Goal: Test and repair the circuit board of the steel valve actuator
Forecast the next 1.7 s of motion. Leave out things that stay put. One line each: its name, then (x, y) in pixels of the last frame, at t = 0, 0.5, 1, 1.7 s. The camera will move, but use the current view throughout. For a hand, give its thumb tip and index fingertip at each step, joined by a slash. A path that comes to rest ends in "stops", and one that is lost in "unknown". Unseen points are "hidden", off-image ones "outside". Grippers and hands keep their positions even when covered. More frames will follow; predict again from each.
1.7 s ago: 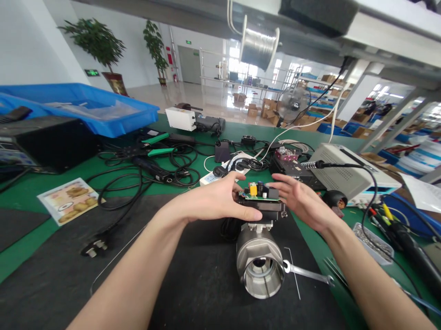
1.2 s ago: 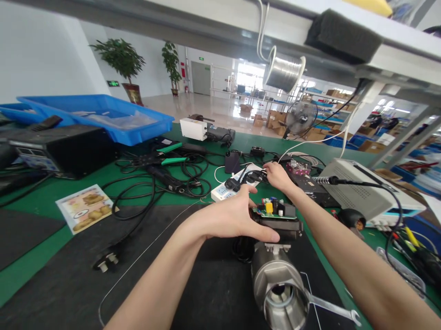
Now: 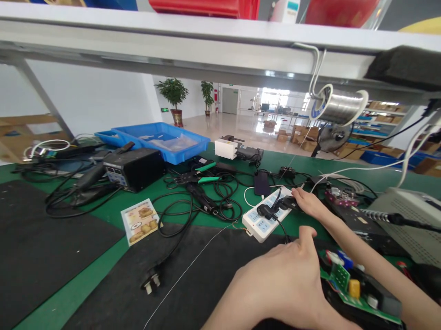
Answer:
steel valve with actuator and circuit board: (355, 301) (361, 310) outside outside
left hand: outside/(319, 249) outside/(322, 252) outside/(319, 240) outside/(344, 277)
right hand: (290, 196)/(291, 195) (289, 196)/(292, 195) (356, 224)/(335, 220) outside/(348, 254)

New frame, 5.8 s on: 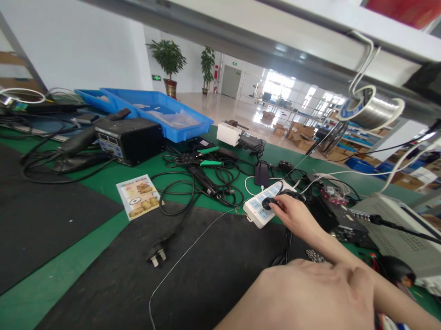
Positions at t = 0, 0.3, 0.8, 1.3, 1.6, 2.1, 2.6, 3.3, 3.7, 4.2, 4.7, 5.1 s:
steel valve with actuator and circuit board: hidden (389, 329) outside outside (349, 304) (347, 300) (351, 305) (347, 304) (346, 304) (347, 304) (337, 305) (344, 310)
right hand: (271, 205)/(271, 202) (270, 209)/(273, 209) (265, 210)/(270, 212) (403, 252)/(355, 233) (360, 282)/(342, 223) (351, 271)/(330, 229) (354, 273)/(332, 235) (344, 267)/(328, 237) (343, 265)/(328, 238) (344, 265)/(327, 239) (335, 266)/(323, 232) (334, 268)/(323, 233)

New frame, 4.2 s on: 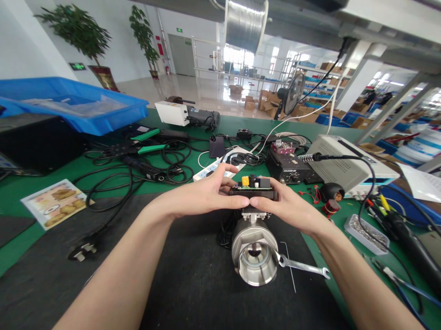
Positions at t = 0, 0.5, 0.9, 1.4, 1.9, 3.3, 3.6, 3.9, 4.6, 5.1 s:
left hand: (250, 202)/(244, 176) (245, 165)/(245, 164) (253, 179)/(252, 179) (249, 183)/(248, 189) (248, 183)/(246, 190) (246, 182)/(248, 187) (247, 183)/(248, 187) (247, 183)/(248, 187) (250, 177)/(246, 183) (248, 182)/(247, 189)
right hand: (251, 199)/(250, 184) (244, 203)/(250, 180) (242, 205)/(249, 180) (241, 208)/(247, 182) (242, 206)/(247, 182) (243, 203)/(246, 185) (243, 203)/(246, 184) (243, 203)/(246, 185) (243, 204)/(246, 186) (242, 207)/(245, 185)

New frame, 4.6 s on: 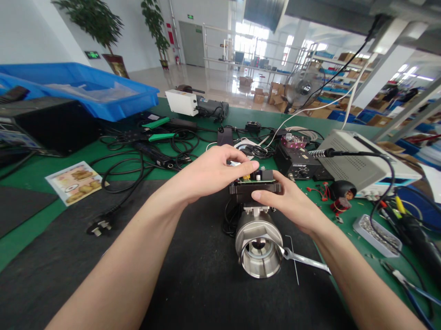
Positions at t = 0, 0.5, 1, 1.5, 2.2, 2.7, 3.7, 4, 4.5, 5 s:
left hand: (261, 166)/(256, 172) (259, 171)/(256, 178) (255, 160)/(252, 165) (255, 175)/(252, 179) (254, 175)/(251, 183) (258, 174)/(255, 179) (252, 172)/(254, 180) (254, 173)/(250, 181) (257, 170)/(255, 177) (256, 173)/(249, 181)

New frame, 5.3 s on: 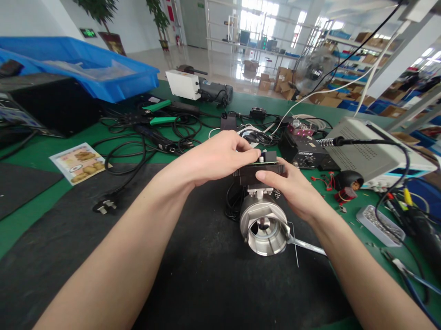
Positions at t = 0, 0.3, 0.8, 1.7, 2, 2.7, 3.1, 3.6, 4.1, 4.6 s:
steel valve with actuator and circuit board: (263, 203) (263, 200) (264, 207) (257, 247) (286, 225) (292, 234) (273, 256) (252, 231) (266, 209) (266, 211)
left hand: (260, 155)/(251, 165) (258, 155)/(250, 164) (264, 157)/(255, 167) (253, 222)/(241, 218) (270, 228)/(250, 220) (280, 236)/(256, 224) (269, 229)/(250, 222) (257, 187)/(250, 189) (272, 156)/(265, 165) (272, 159)/(265, 168)
right hand: (257, 173)/(259, 160) (257, 171)/(259, 160) (260, 179)/(260, 158) (261, 123)/(260, 122) (250, 129)/(253, 126) (249, 122)/(251, 125) (300, 280)/(291, 182) (264, 210)/(264, 172) (272, 169)/(268, 166) (272, 173)/(269, 165)

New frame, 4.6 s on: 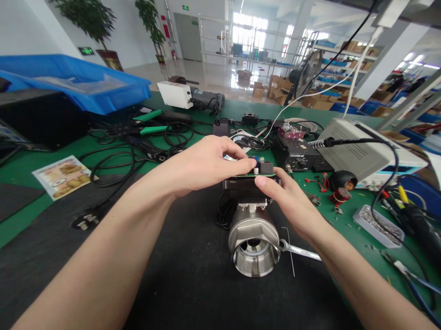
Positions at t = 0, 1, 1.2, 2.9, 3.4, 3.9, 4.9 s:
steel valve with actuator and circuit board: (253, 218) (251, 219) (252, 219) (255, 215) (255, 215) (255, 216) (267, 256)
right hand: (257, 177)/(256, 169) (256, 177)/(255, 171) (257, 176)/(256, 170) (261, 173)/(255, 173) (261, 174)/(256, 173) (261, 175)/(258, 173) (296, 176)/(286, 172)

